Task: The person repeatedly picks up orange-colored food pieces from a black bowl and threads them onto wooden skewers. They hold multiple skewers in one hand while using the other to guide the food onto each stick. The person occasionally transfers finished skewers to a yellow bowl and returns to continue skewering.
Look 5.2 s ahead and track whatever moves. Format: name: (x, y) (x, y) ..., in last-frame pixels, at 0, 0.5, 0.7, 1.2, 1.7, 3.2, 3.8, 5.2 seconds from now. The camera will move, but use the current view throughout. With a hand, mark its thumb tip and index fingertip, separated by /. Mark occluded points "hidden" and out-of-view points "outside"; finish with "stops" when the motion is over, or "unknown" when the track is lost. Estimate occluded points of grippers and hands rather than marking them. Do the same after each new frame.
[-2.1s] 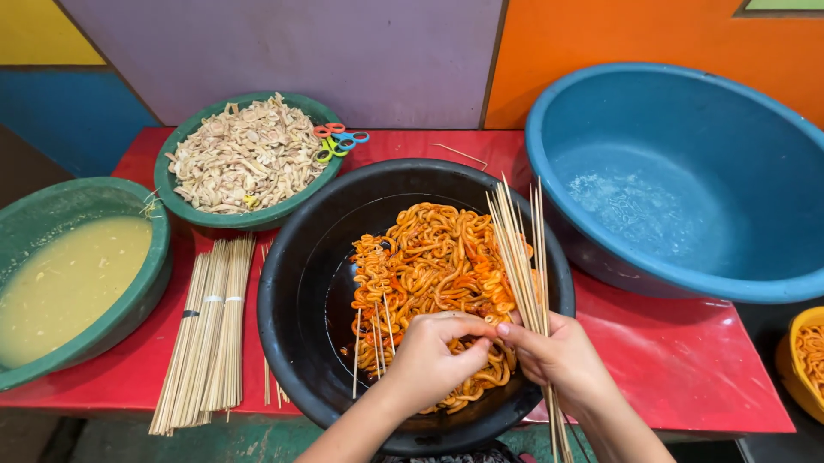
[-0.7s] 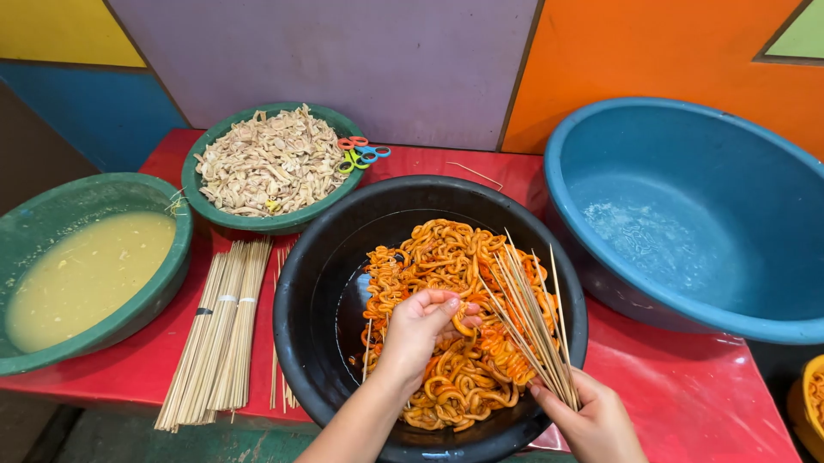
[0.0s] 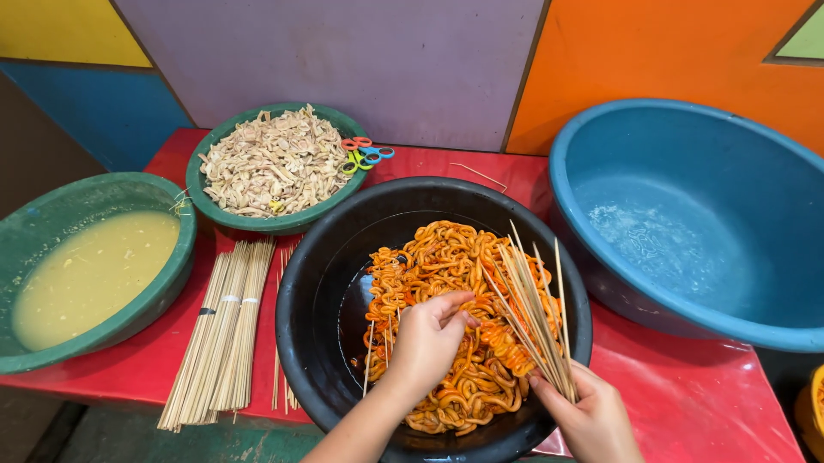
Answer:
bunch of bare wooden skewers: (548, 350) (558, 345) (567, 345) (560, 343) (564, 343) (558, 348) (528, 336) (521, 328)
skewer threaded with orange food: (506, 345) (514, 345) (521, 350) (514, 343) (513, 337) (505, 337) (469, 314) (396, 311)
left hand: (464, 315)/(472, 296) (464, 326)/(464, 314) (461, 320)/(468, 312) (464, 309)/(467, 300) (472, 332)/(477, 315) (463, 317)/(468, 301) (460, 300)/(450, 284) (417, 265)/(405, 248)
right hand: (537, 381)/(534, 361) (547, 380)/(540, 363) (558, 383)/(549, 365) (549, 378)/(540, 358) (547, 375)/(536, 360) (544, 381)/(537, 358) (512, 364)/(510, 351) (503, 359)/(504, 350)

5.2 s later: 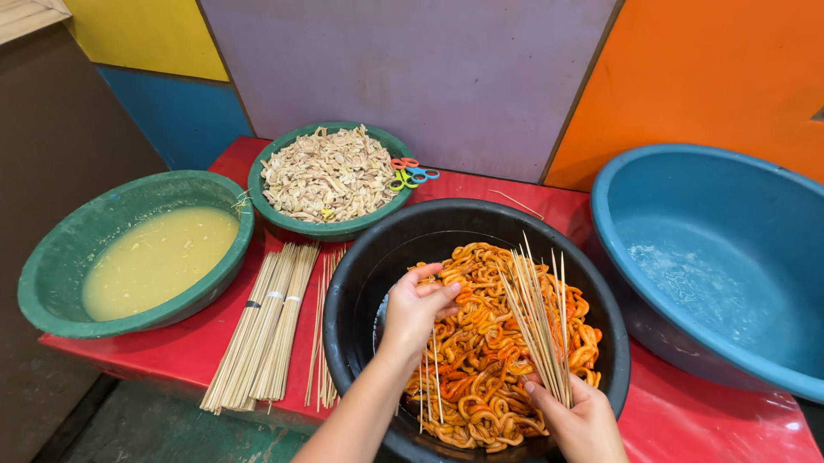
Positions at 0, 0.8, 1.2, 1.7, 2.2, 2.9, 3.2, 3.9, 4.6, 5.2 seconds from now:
bunch of bare wooden skewers: (551, 360) (590, 384) (512, 343) (382, 344) (441, 344) (426, 359) (424, 361) (414, 338) (451, 308) (517, 337)
yellow plastic bowl: outside outside outside outside outside (537, 303) (554, 309) (662, 329) (642, 196) (634, 228)
portion of orange food strands: outside outside outside outside outside (515, 304) (539, 317) (631, 336) (644, 222) (609, 251)
left hand: (457, 286)/(444, 269) (437, 283)/(431, 279) (470, 319)/(467, 306) (370, 298)/(387, 309) (439, 294)/(452, 301) (427, 317)/(440, 325) (430, 324)/(440, 332) (424, 301)/(440, 310) (466, 240)/(472, 249) (497, 272)/(502, 276)
right hand: (531, 389)/(532, 381) (570, 393)/(554, 396) (509, 382)/(497, 376) (478, 356)/(455, 346) (559, 300)/(542, 302) (542, 348)/(539, 350) (570, 358)/(566, 358) (812, 395)/(803, 363) (775, 233)/(797, 169) (732, 269)/(739, 222)

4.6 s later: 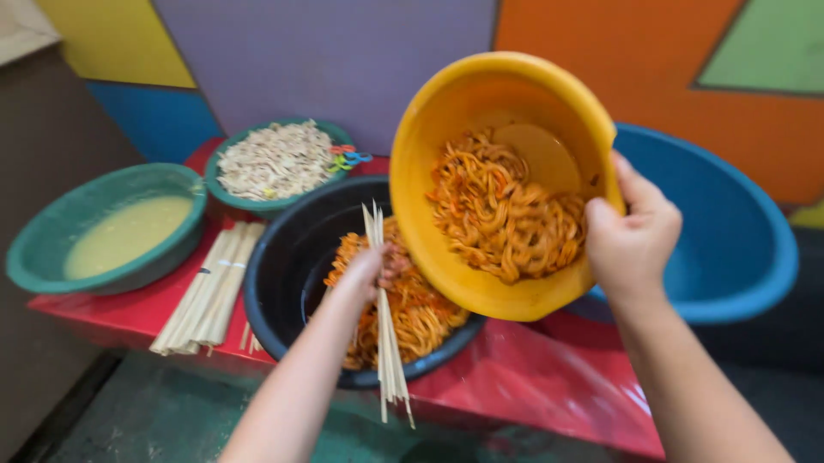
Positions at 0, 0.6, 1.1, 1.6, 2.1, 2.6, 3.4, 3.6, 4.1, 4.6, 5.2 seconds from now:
bunch of bare wooden skewers: (385, 313) (449, 325) (445, 324) (428, 317) (447, 258) (426, 296) (189, 375) (92, 401) hidden hidden (384, 349)
yellow plastic bowl: (505, 186) (497, 215) (502, 182) (514, 182) (516, 192) (565, 151) (566, 226) (545, 244) (467, 291) (476, 309) (530, 379)
portion of orange food strands: (502, 212) (483, 240) (479, 293) (479, 293) hidden hidden hidden hidden hidden hidden hidden
left hand: (387, 245)/(394, 252) (420, 269)/(427, 272) (423, 260)/(426, 262) (419, 261)/(419, 258) (464, 204)/(459, 194) (459, 258)/(464, 254) (180, 322)/(201, 316) (115, 353)/(134, 362) unknown
right hand: (600, 202)/(604, 149) (576, 237)/(569, 200) (586, 229)/(570, 196) (610, 210)/(602, 177) (633, 220)/(631, 184) (699, 201)/(709, 159) (609, 312)/(607, 293) (576, 311)/(578, 295) (500, 317)/(517, 301) (532, 345)/(519, 350) (428, 369)/(416, 357)

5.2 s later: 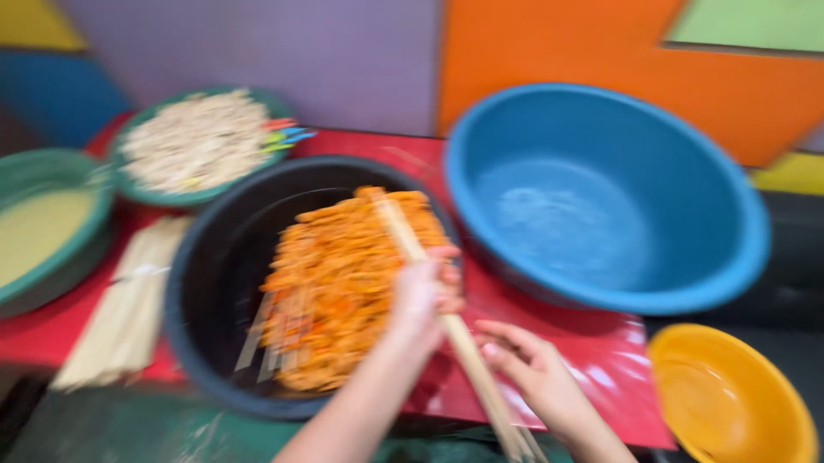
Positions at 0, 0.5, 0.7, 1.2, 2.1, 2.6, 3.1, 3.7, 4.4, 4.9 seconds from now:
bunch of bare wooden skewers: (451, 322) (513, 324) (543, 310) (548, 317) (523, 327) (431, 351) (451, 344) (567, 322) (526, 358) (542, 357)
bunch of skewers loaded with orange food: (290, 298) (290, 298) (405, 281) (377, 287) (385, 265) (392, 274) (388, 289) (395, 326) (366, 306) (372, 305)
left hand: (434, 257)/(449, 255) (448, 267)/(422, 258) (431, 297)/(379, 261) (381, 302)/(369, 296) (372, 317)/(363, 289) (400, 315)/(399, 305) (393, 313)/(395, 304) (413, 364)/(401, 364) (350, 337)/(355, 339) (351, 346)/(337, 303)
right hand: (498, 347)/(484, 333) (510, 368)/(502, 389) (532, 352)/(522, 371) (541, 336)/(531, 351) (519, 362)/(509, 369) (408, 374)/(409, 368) (439, 372)/(443, 382) (548, 346)/(535, 337) (519, 370)/(506, 381) (528, 364)/(516, 348)

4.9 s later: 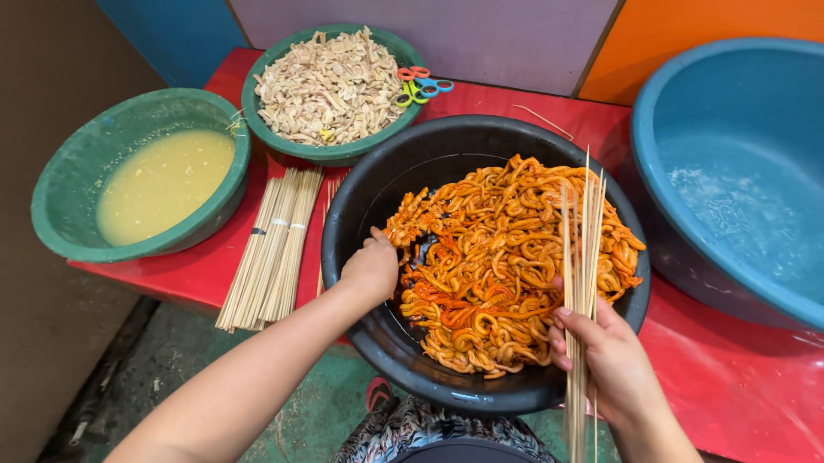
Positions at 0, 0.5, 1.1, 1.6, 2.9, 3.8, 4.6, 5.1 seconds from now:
bunch of bare wooden skewers: (581, 309) (585, 329) (581, 301) (585, 299) (602, 306) (612, 297) (611, 287) (614, 289)
skewer threaded with orange food: hidden (555, 281) (541, 265) (552, 261) (550, 287) (550, 281) (551, 279) (549, 271)
left hand: (380, 270)/(370, 227) (480, 310)/(482, 305) (537, 322)/(531, 318) (526, 278)/(530, 285) (512, 245)/(513, 239) (507, 255)/(510, 241) (504, 241)/(507, 232) (507, 258)/(513, 240)
right hand: (563, 313)/(552, 295) (574, 350)/(566, 312) (550, 308)/(554, 322) (552, 312)/(559, 324) (577, 327)/(574, 325) (578, 318)/(573, 315) (579, 313)/(573, 303) (577, 311)/(573, 300)

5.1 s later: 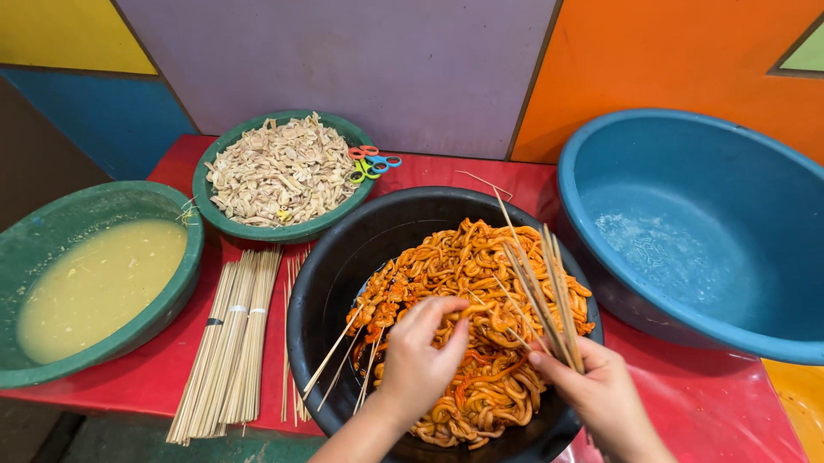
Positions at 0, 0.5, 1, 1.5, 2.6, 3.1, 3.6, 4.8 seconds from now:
bunch of bare wooden skewers: (564, 334) (580, 346) (568, 347) (562, 345) (576, 344) stops
left hand: (464, 323)/(467, 305) (476, 320)/(488, 314) (472, 314)/(475, 302) (468, 315)/(472, 302) (467, 313)/(472, 305) (460, 330)/(467, 320) (473, 314)/(474, 307) (459, 307)/(464, 300)
right hand: (536, 360)/(531, 349) (559, 368)/(554, 358) (547, 371)/(542, 359) (541, 371)/(538, 360) (558, 372)/(552, 361) (559, 373)/(551, 362) (561, 371)/(551, 362) (554, 373)/(545, 363)

